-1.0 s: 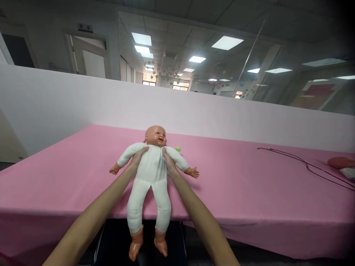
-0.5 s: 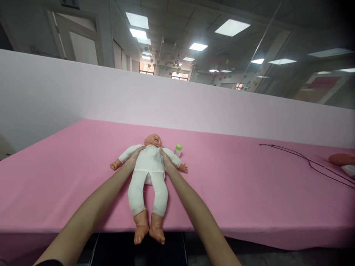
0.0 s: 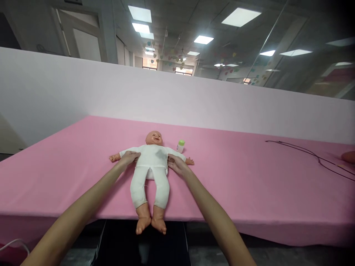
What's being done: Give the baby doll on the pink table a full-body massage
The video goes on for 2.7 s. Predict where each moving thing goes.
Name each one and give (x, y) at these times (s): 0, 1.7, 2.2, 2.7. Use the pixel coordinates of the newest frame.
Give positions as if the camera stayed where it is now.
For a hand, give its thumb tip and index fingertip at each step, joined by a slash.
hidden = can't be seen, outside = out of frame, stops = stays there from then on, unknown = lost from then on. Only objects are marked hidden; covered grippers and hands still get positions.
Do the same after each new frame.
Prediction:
left hand: (141, 150)/(140, 159) (154, 122)/(166, 121) (149, 115)/(164, 116) unknown
right hand: (167, 155)/(164, 157) (156, 128)/(159, 121) (158, 123)/(162, 118) (164, 128)/(168, 126)

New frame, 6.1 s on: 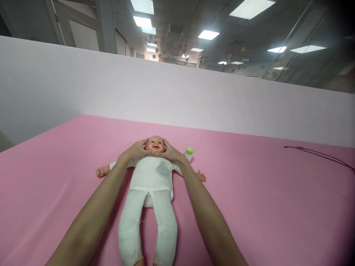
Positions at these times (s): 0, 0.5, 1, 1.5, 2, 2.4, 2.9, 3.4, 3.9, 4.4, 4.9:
left hand: (154, 152)/(153, 141) (151, 146)/(154, 143) (156, 132)/(154, 124) (190, 150)/(187, 154) (188, 138)/(193, 148) (171, 139)/(190, 152) (141, 166)/(141, 164) (116, 170)/(109, 167) (130, 161)/(128, 157) (134, 167)/(139, 159) (134, 165)/(136, 159)
right hand: (155, 153)/(156, 138) (163, 146)/(161, 140) (187, 133)/(183, 135) (194, 158)/(189, 157) (189, 157)/(189, 147) (174, 161)/(177, 146) (180, 168)/(180, 174) (193, 172)/(200, 180) (175, 169)/(179, 161) (168, 170)/(165, 163) (172, 167)/(172, 159)

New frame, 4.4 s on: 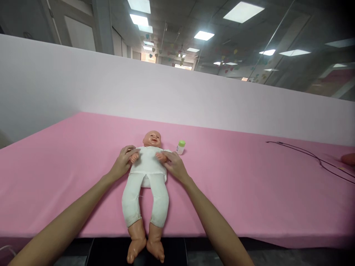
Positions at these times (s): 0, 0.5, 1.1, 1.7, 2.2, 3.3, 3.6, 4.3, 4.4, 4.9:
left hand: (134, 156)/(138, 149) (134, 154)/(136, 149) (123, 147)/(122, 149) (129, 150)/(130, 148) (134, 155)/(138, 152) (133, 153)/(134, 149) (126, 148)/(124, 148) (127, 148)/(124, 145) (126, 147)/(122, 144) (135, 155)/(136, 146)
right hand: (163, 158)/(161, 153) (166, 156)/(167, 150) (173, 151)/(174, 149) (169, 155)/(167, 150) (165, 158)/(160, 152) (166, 156)/(165, 150) (171, 152)/(173, 149) (173, 151)/(175, 150) (172, 152)/(174, 150) (165, 157)/(165, 151)

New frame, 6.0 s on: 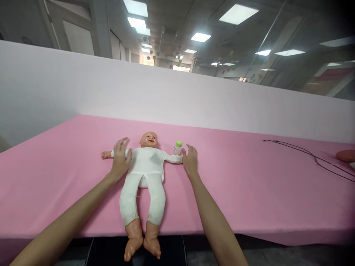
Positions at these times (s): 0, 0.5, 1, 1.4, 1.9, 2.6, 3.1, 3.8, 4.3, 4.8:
left hand: (131, 148)/(132, 139) (173, 132)/(179, 142) (167, 128)/(179, 136) (152, 139)/(168, 146) (153, 141)/(162, 144) (126, 150)/(125, 150) (133, 154)/(135, 151) (133, 154)/(131, 151) (125, 153)/(115, 157) (114, 160)/(115, 149)
right hand: (184, 149)/(185, 145) (180, 150)/(180, 142) (169, 153)/(171, 140) (149, 172)/(157, 147) (157, 159)/(160, 145) (168, 155)/(174, 158) (159, 159)/(162, 156) (165, 156)/(168, 161) (180, 155)/(189, 161) (174, 153)/(180, 151)

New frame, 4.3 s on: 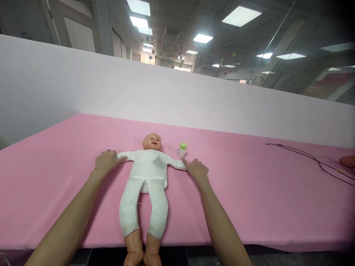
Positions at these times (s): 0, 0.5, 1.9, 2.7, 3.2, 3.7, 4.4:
left hand: (126, 156)/(115, 160) (115, 163)/(116, 151) (130, 167)/(131, 163) (136, 148)/(132, 152) (128, 163)/(132, 160) unknown
right hand: (183, 158)/(192, 165) (178, 156)/(184, 155) (170, 169)/(168, 160) (167, 153)/(168, 156) (173, 165)/(168, 163) (167, 153)/(170, 156) (170, 157)/(170, 158)

